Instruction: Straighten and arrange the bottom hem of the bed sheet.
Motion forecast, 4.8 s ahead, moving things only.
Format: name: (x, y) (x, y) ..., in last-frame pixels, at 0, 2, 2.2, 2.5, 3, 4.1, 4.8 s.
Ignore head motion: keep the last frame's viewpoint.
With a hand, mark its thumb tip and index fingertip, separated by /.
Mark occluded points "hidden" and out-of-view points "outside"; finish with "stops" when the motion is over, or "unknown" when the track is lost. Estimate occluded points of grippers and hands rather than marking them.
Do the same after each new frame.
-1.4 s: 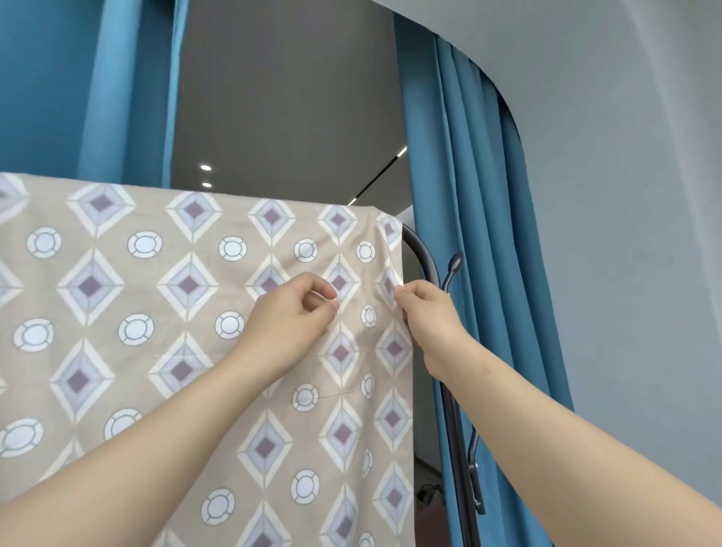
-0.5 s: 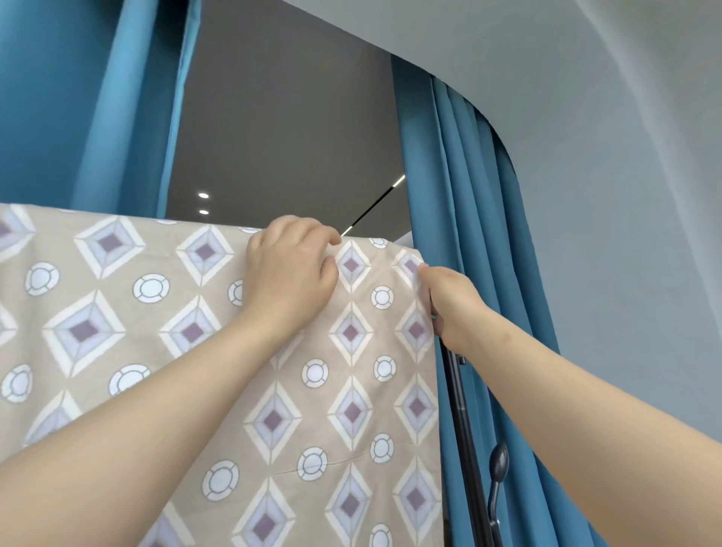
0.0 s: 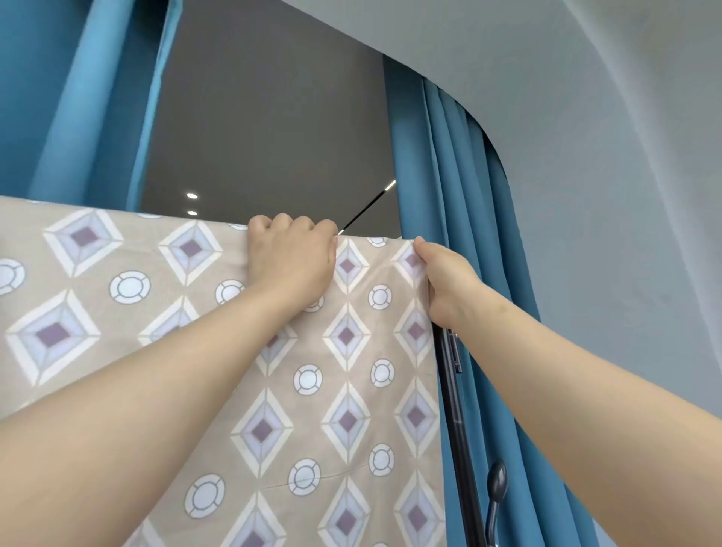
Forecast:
beige diamond-patterned bed sheet: (226, 412) (328, 399) (325, 403) (296, 378) (287, 470) (345, 536) (327, 473)
left hand: (330, 226)/(326, 231) (403, 243)/(378, 248) (404, 248)/(381, 248) (414, 320)/(405, 304) (433, 485)/(372, 409) outside (474, 474)/(460, 456)

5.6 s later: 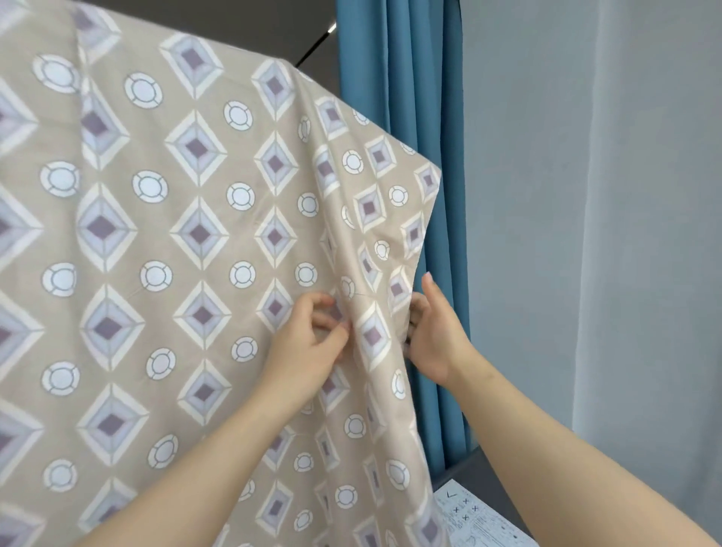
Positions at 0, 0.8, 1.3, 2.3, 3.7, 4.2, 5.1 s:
beige diamond-patterned bed sheet: (203, 299) (234, 238) (274, 238) (248, 276) (263, 400) (295, 434) (287, 442)
left hand: (346, 318)/(341, 303) (355, 181)/(349, 165) (392, 176)/(391, 169) (376, 290)/(379, 283) (364, 490)/(343, 464) (392, 509)/(391, 516) (390, 526)/(382, 519)
right hand: (417, 277)/(382, 300) (452, 148)/(450, 155) (495, 167)/(498, 178) (454, 281)/(455, 294) (517, 461)/(515, 481) (516, 516)/(478, 530) (524, 530)/(521, 540)

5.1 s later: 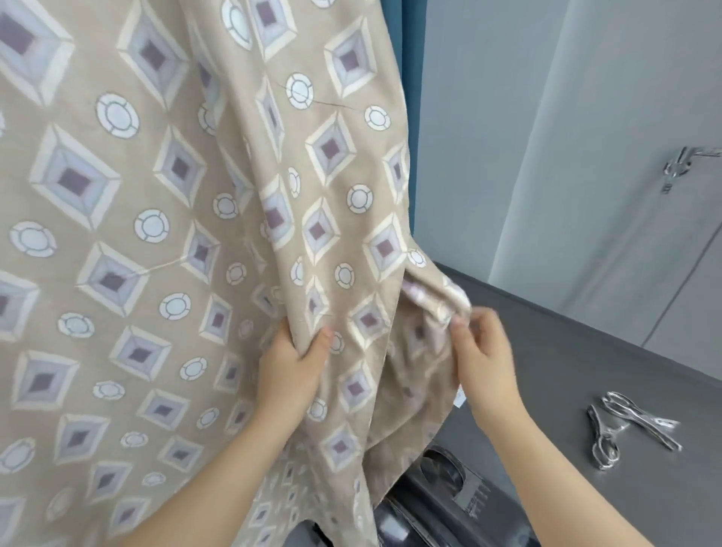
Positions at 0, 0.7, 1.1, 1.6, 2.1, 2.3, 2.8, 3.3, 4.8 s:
beige diamond-patterned bed sheet: (209, 254) (210, 277) (220, 287) (217, 292) (173, 275) (142, 253) (115, 234) (27, 196) outside
left hand: (329, 323)/(321, 318) (349, 376)/(349, 381) (363, 395)/(357, 407) (328, 402)/(324, 405) (313, 339)/(314, 335) (301, 320)/(287, 305) (276, 284)/(258, 270) (229, 244)/(202, 235) outside
right hand: (451, 314)/(448, 320) (395, 422)/(394, 427) (395, 440)/(408, 440) (400, 464)/(412, 479) (391, 325)/(404, 325) (381, 287)/(394, 272) (421, 240)/(416, 247) (360, 197)/(338, 191) outside

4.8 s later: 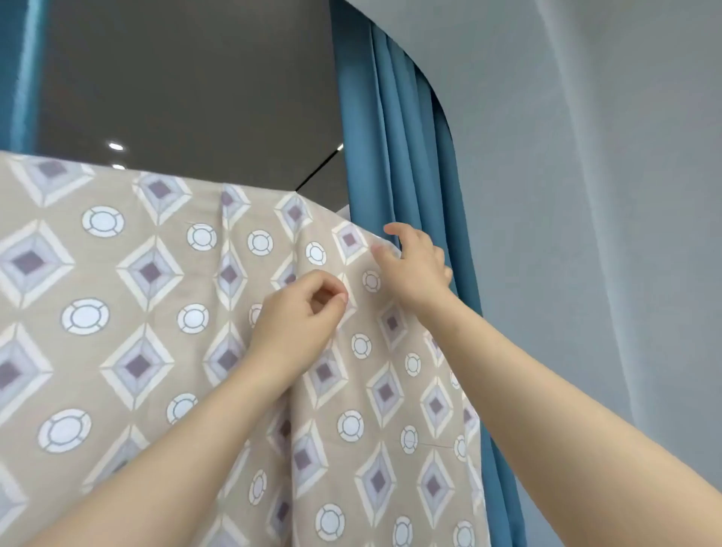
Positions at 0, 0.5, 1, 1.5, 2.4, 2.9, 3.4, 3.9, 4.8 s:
beige diamond-patterned bed sheet: (226, 355) (240, 334) (253, 331) (251, 331) (273, 333) (218, 330) (212, 330) (194, 317) (196, 311)
left hand: (342, 290)/(348, 297) (264, 161)/(256, 171) (300, 166)/(281, 196) (303, 176)/(280, 201) (337, 183)/(332, 204) (239, 167)/(244, 189) (238, 167)/(233, 181) (213, 168)/(219, 175) (222, 164)/(228, 170)
right hand: (377, 239)/(381, 220) (403, 214)/(384, 212) (417, 196)/(400, 194) (408, 225)/(403, 241) (412, 228)/(400, 236) (344, 208)/(328, 217) (375, 216)/(362, 226) (313, 191)/(289, 190) (318, 184)/(314, 190)

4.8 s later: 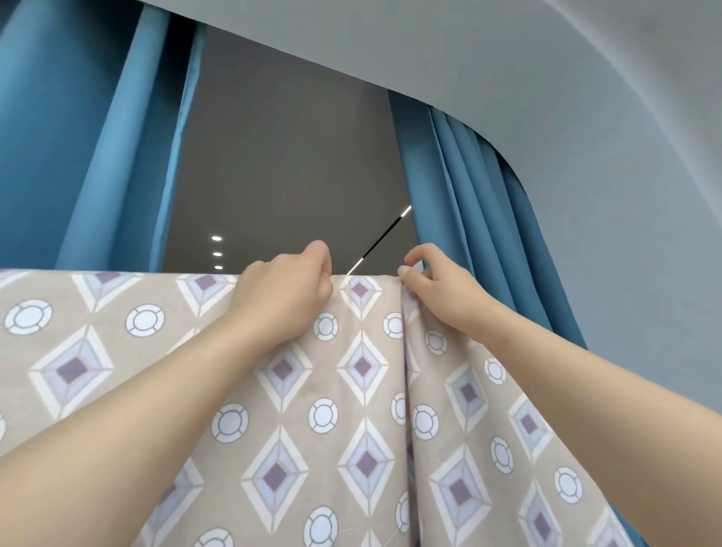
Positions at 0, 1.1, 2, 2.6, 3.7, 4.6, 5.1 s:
beige diamond-patterned bed sheet: (293, 412) (363, 434) (343, 424) (357, 424) (247, 490) outside outside
left hand: (317, 261)/(321, 266) (422, 295)/(410, 273) (395, 265)/(392, 272) (430, 276)/(429, 296) (305, 323)/(325, 310) outside/(4, 256) outside
right hand: (406, 268)/(401, 273) (539, 322)/(539, 334) (470, 275)/(468, 286) (481, 321)/(464, 334) (404, 321)/(383, 310) (36, 287)/(77, 258) (83, 282)/(74, 290)

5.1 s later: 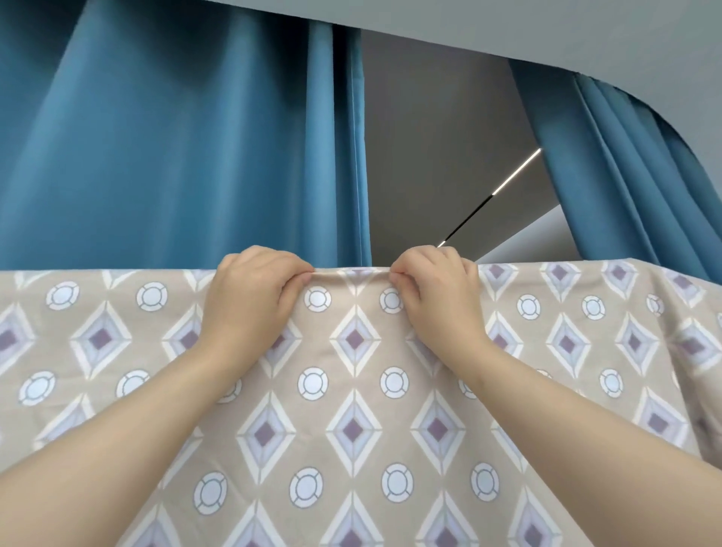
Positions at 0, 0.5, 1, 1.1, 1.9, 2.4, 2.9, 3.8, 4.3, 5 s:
beige diamond-patterned bed sheet: (355, 406) (357, 408) (312, 409) (302, 413) (172, 421) (121, 425) (69, 437) outside outside outside
left hand: (305, 267)/(305, 279) (293, 247)/(298, 255) (300, 284)/(282, 272) (255, 262)/(234, 283) (132, 281)/(126, 294) (59, 264)/(53, 288) (5, 245)/(36, 270) outside outside outside
right hand: (405, 275)/(399, 282) (383, 257)/(373, 257) (310, 265)/(312, 257) (308, 271)/(312, 261) (231, 277)/(240, 276) (145, 269)/(168, 280) (84, 259)/(118, 280) outside/(4, 263) outside outside

